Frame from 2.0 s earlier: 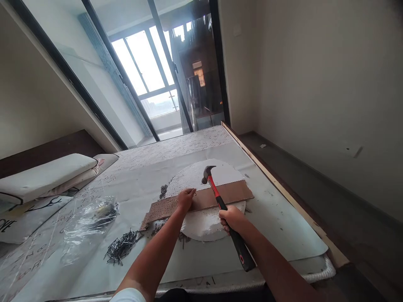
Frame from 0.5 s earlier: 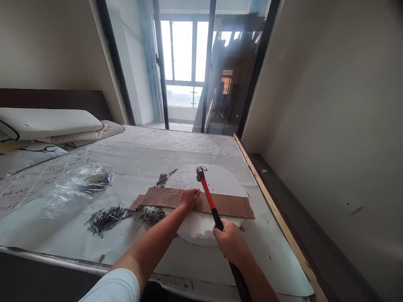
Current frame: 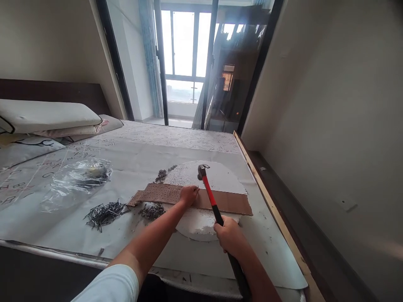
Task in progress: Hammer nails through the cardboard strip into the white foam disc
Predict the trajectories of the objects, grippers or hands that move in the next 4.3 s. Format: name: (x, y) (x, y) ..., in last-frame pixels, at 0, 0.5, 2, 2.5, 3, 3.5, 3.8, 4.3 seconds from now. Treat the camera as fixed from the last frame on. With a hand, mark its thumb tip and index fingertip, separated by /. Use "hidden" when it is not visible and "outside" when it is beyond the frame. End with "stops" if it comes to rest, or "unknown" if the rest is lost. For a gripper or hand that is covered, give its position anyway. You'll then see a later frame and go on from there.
claw hammer with red and black handle: (218, 216) (217, 220) (220, 224) (220, 223) (222, 219) (228, 214) stops
small metal nail: hidden hidden hidden hidden (176, 205) (200, 186) stops
right hand: (215, 229)/(217, 230) (215, 229)/(217, 231) (217, 233)/(219, 232) (216, 232)/(219, 230) (215, 225)/(219, 225) (220, 218)/(222, 219) (221, 219)/(223, 221) (222, 221)/(224, 224)

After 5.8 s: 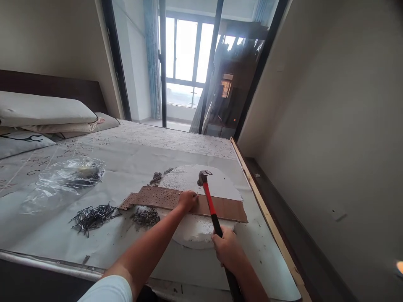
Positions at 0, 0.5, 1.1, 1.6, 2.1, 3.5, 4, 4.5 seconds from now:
claw hammer with red and black handle: (217, 227) (218, 231) (219, 229) (217, 230) (219, 234) (162, 272) (164, 253) (164, 253)
left hand: (198, 197)/(197, 201) (197, 197)/(197, 201) (188, 192)/(188, 189) (186, 190)/(186, 188) unknown
right hand: (212, 239)/(213, 241) (215, 239)/(217, 240) (215, 239)/(217, 242) (212, 239)/(214, 242) (214, 244)/(215, 243) (174, 275)/(174, 276) unknown

